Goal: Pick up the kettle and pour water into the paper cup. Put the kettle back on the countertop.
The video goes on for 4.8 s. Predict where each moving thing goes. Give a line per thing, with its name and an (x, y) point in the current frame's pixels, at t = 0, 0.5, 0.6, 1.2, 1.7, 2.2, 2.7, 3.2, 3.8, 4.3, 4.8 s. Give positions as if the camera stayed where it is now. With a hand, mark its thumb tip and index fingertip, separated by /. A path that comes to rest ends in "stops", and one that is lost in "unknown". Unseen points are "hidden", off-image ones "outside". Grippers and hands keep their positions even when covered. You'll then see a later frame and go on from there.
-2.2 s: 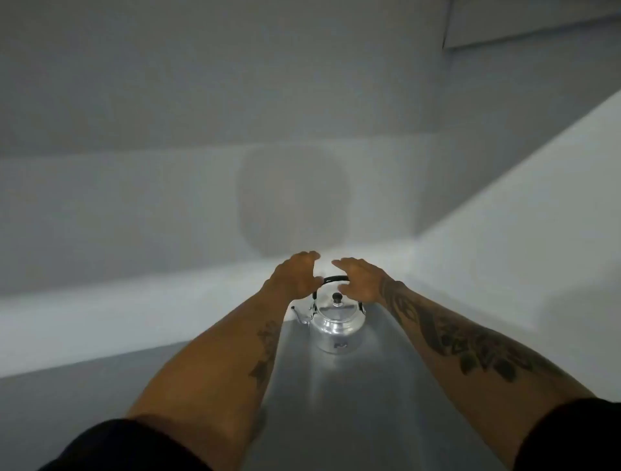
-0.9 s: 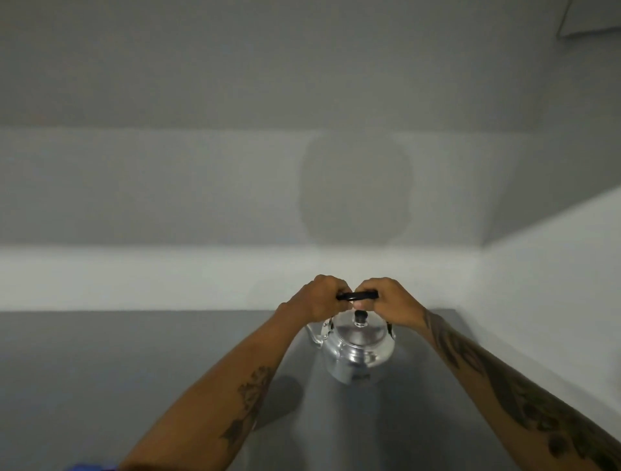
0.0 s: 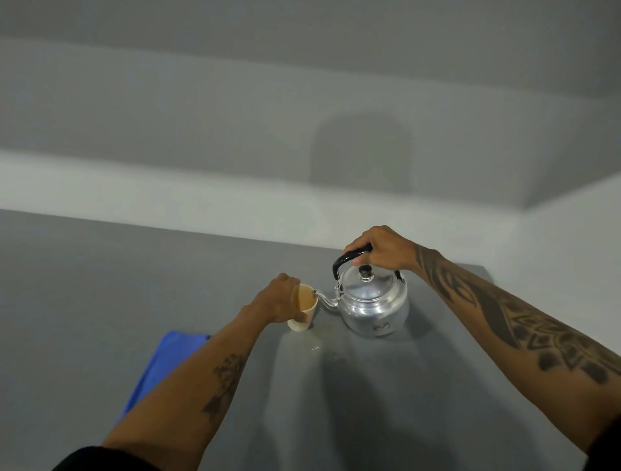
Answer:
silver kettle with black handle: (373, 302) (377, 303) (379, 302) (384, 299) (388, 296) (391, 296) (393, 295) (392, 299) (387, 300) (417, 283) (435, 269)
left hand: (310, 322)/(299, 294) (309, 316)/(292, 271) (310, 316)/(292, 271) (311, 316)/(292, 271) (310, 314)/(292, 271) (310, 314)/(293, 271) (310, 314)/(293, 271) (311, 314)/(295, 271) (335, 278)/(328, 243) (408, 239)/(405, 236) (433, 236)/(428, 233)
right hand: (356, 262)/(345, 256) (351, 261)/(342, 255) (352, 260)/(342, 254) (353, 260)/(345, 251) (356, 257)/(347, 250) (357, 256)/(350, 248) (357, 255)/(349, 248) (359, 258)/(352, 250) (383, 257)/(382, 252) (427, 239)/(425, 231) (447, 236)/(441, 230)

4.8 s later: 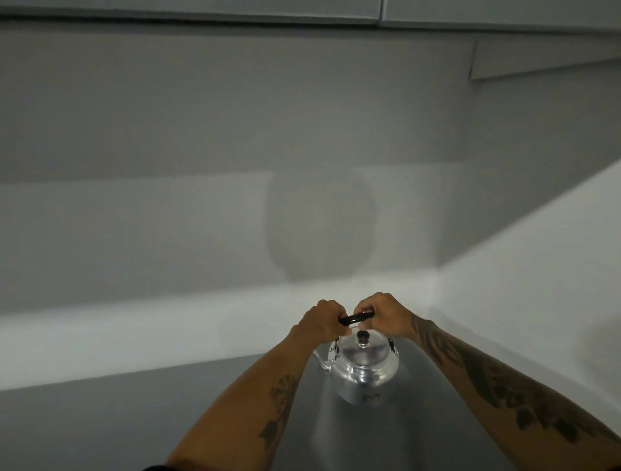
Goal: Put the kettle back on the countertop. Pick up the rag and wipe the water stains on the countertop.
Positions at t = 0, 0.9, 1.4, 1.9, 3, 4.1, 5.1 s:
silver kettle with black handle: (364, 368) (360, 355) stops
left hand: (349, 331)/(344, 327) (349, 319)/(346, 315) (315, 323)/(306, 294) outside/(96, 457) outside outside outside
right hand: (363, 329)/(356, 322) (365, 317)/(357, 313) (328, 313)/(324, 288) (115, 465)/(115, 421) outside outside outside

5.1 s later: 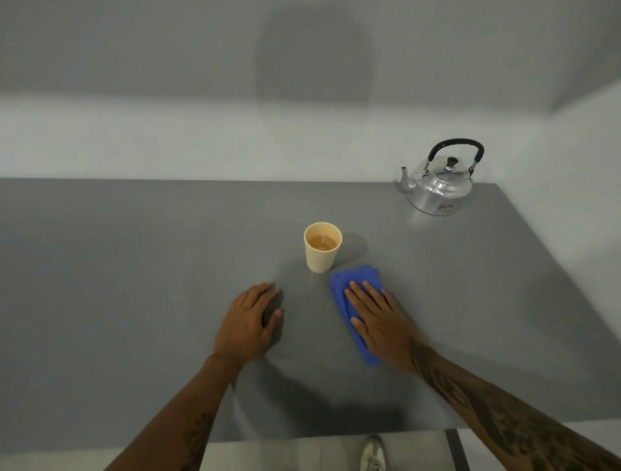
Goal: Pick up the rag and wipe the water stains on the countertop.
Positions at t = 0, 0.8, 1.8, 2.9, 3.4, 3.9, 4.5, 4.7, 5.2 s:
blue folded rag: (359, 311) (305, 315) (362, 281) (319, 314) (386, 274) (393, 272) (394, 270) (395, 270) (400, 257)
left hand: (278, 309)/(274, 288) (278, 310)/(272, 288) (277, 308)/(268, 286) (278, 309)/(268, 288) (279, 307)/(268, 285) (387, 281)/(377, 267) (391, 282)/(366, 270) (392, 283)/(365, 270) (396, 287)/(381, 281)
right hand: (353, 315)/(351, 293) (296, 319)/(299, 295) (346, 279)/(355, 268) (304, 321)/(305, 292) (371, 271)/(374, 259) (379, 247)/(381, 231) (378, 249)/(380, 237) (386, 246)/(386, 239) (395, 233)/(394, 221)

